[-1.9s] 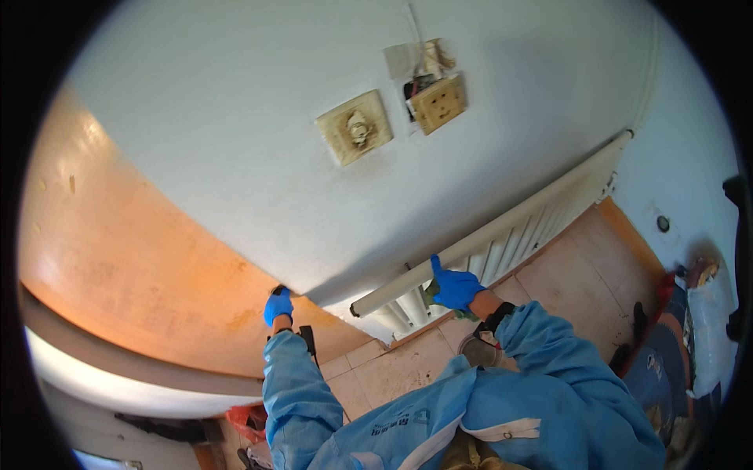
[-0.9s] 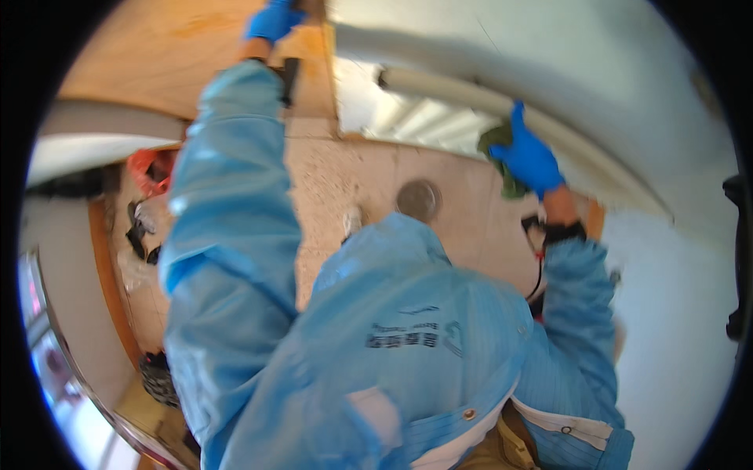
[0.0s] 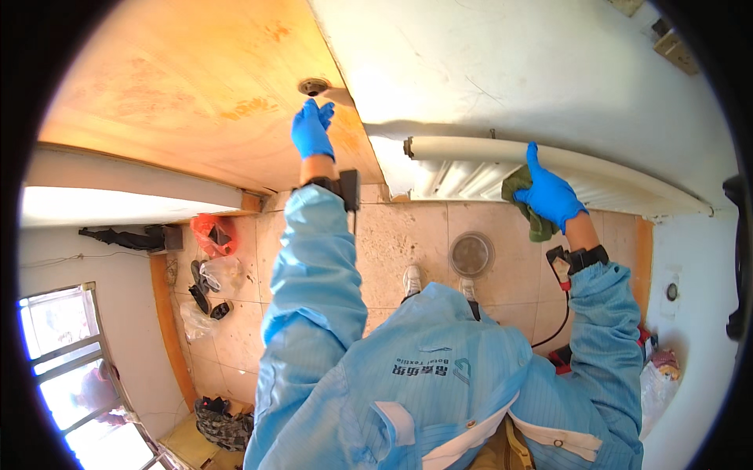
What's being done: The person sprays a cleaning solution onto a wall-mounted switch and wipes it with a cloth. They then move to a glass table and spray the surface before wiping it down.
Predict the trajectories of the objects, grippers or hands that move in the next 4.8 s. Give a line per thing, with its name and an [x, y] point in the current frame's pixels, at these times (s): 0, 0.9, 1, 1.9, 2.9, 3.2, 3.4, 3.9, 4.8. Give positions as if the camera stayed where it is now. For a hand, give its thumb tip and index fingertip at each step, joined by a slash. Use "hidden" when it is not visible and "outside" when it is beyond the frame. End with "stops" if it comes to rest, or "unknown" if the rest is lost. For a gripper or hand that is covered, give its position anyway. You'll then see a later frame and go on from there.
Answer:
wooden door: [200, 82] [232, 123] [234, 122] [213, 111] [149, 314] [149, 323] [150, 326] [133, 379] [133, 379]
green cloth: [525, 200] [531, 204] [530, 205] [525, 200] [523, 195] [526, 193] [527, 193] [524, 191] [524, 185]
left hand: [310, 97]/[319, 99] [333, 81]/[336, 79] [334, 80]/[337, 78] [302, 120]/[317, 116] [177, 419]/[169, 396] [160, 402]/[169, 416] [187, 391]/[195, 394] [350, 346]/[344, 347] [393, 374]/[389, 374]
right hand: [519, 195]/[533, 143] [526, 193]/[538, 141] [526, 193]/[538, 141] [522, 195]/[535, 144] [515, 182]/[527, 137] [518, 180]/[528, 135] [519, 178]/[530, 134] [519, 178]/[530, 133] [515, 171]/[520, 126]

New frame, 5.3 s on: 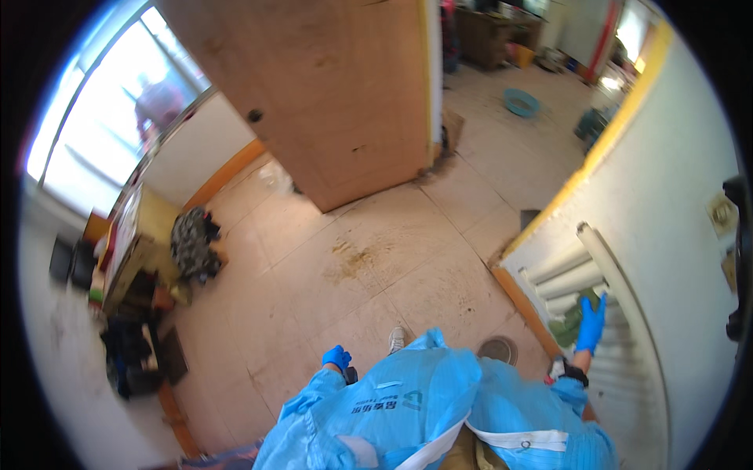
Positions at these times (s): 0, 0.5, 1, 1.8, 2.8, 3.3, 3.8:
green cloth: [573, 321] [497, 265] [446, 177] [514, 136] [595, 109] [617, 145] [609, 133]
left hand: [342, 346]/[346, 350] [323, 248]/[332, 246] [438, 201]/[439, 205] [492, 123]/[500, 132] [589, 95]/[595, 105] [609, 93]/[610, 97] [622, 111]/[616, 106]
right hand: [587, 299]/[603, 292] [522, 251]/[523, 239] [474, 162]/[463, 157] [496, 149]/[525, 138] [598, 118]/[603, 117] [626, 149]/[627, 153] [615, 134]/[616, 142]

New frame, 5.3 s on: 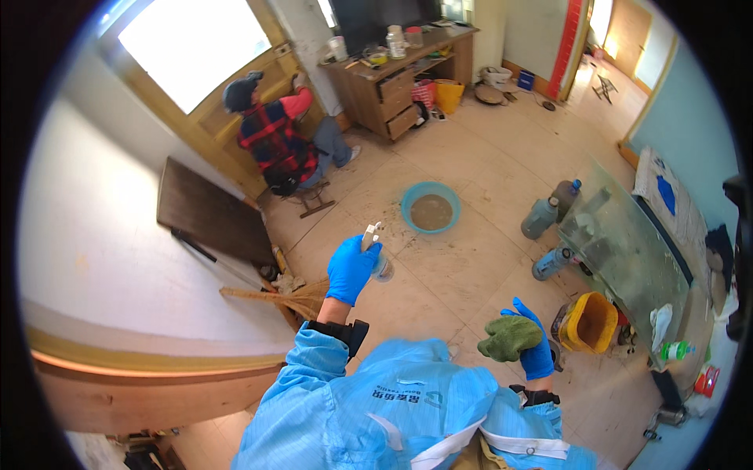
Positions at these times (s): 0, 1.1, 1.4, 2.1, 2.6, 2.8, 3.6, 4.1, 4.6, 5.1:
green cloth: [509, 338] [235, 447] [244, 456] [247, 462] outside outside outside outside outside outside
spray bottle: [378, 255] [207, 455] outside outside outside outside outside hidden outside outside
left hand: [377, 245]/[367, 244] outside/[179, 466] outside outside outside outside unknown
right hand: [526, 319]/[516, 302] [220, 440]/[222, 442] [224, 446]/[230, 455] outside outside outside outside outside outside outside

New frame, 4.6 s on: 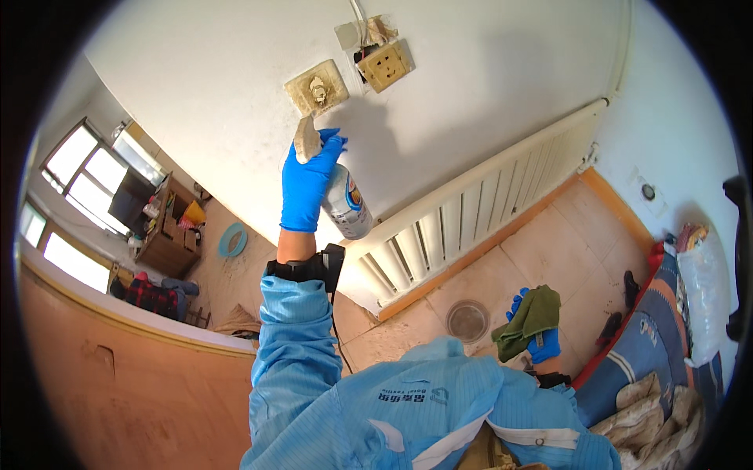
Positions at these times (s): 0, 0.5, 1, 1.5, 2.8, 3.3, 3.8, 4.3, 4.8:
green cloth: [528, 321] [540, 299] [536, 291] [537, 290] [525, 288] [425, 198] [329, 83] [313, 69] [348, 100]
spray bottle: [338, 192] [350, 188] [359, 190] [348, 160] [326, 180] [277, 334] [260, 398] [267, 405] [270, 403]
left hand: [335, 141]/[333, 134] [335, 136]/[325, 131] [354, 141]/[348, 139] [338, 110]/[330, 104] [311, 122]/[299, 117] [244, 303]/[230, 287] [226, 381]/[210, 373] [229, 398]/[218, 392] [231, 392]/[223, 384]
right hand: [545, 300]/[527, 290] [559, 282]/[538, 272] [556, 277]/[536, 263] [559, 272]/[542, 259] [543, 276]/[527, 269] [444, 169]/[423, 160] [323, 86]/[333, 56] [305, 99]/[287, 88] [338, 127]/[320, 115]

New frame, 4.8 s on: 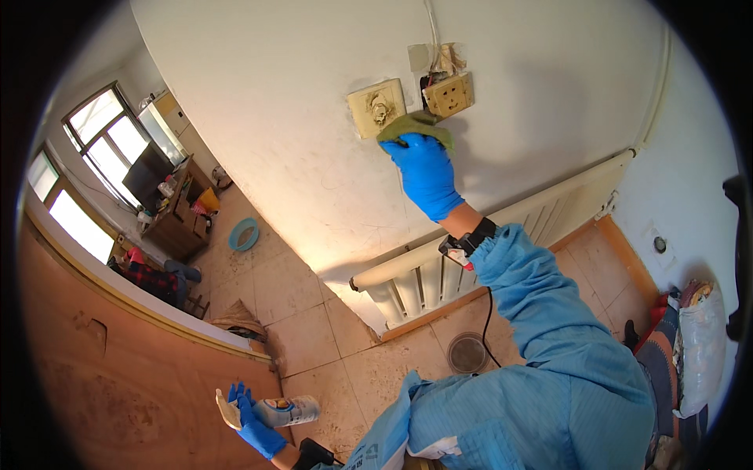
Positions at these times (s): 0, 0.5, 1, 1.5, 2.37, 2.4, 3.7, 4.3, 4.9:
green cloth: [414, 127] [442, 90] [475, 254] [480, 235] [384, 261] [384, 261] [424, 136] [405, 97] [410, 99]
spray bottle: [278, 411] [280, 410] [283, 405] [286, 419] stops
left hand: [238, 396]/[230, 385] [242, 396]/[231, 386] [246, 389]/[238, 379] [248, 403]/[241, 394] [255, 409]/[242, 402] stops
right hand: [400, 152]/[384, 135] [438, 100]/[434, 82] [485, 216]/[474, 216] [486, 212]/[474, 210] [373, 287]/[372, 270] [370, 288]/[369, 271] [397, 151]/[407, 136] [396, 117]/[390, 104] [397, 118]/[391, 107]

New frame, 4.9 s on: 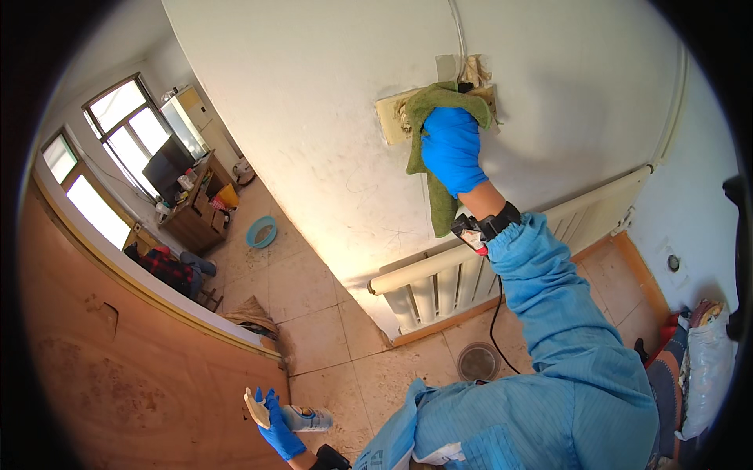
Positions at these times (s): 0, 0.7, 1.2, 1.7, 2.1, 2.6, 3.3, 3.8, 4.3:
green cloth: [438, 108] [423, 107] [419, 119] [437, 140] [438, 111] [439, 138] [414, 145] [438, 142] [445, 143]
right hand: [425, 126]/[420, 115] [410, 133]/[402, 121] [409, 144]/[404, 136] [426, 160]/[420, 147] [426, 131]/[422, 124] [427, 157]/[423, 147] [395, 172]/[393, 162] [413, 160]/[413, 148] [421, 159]/[422, 153]

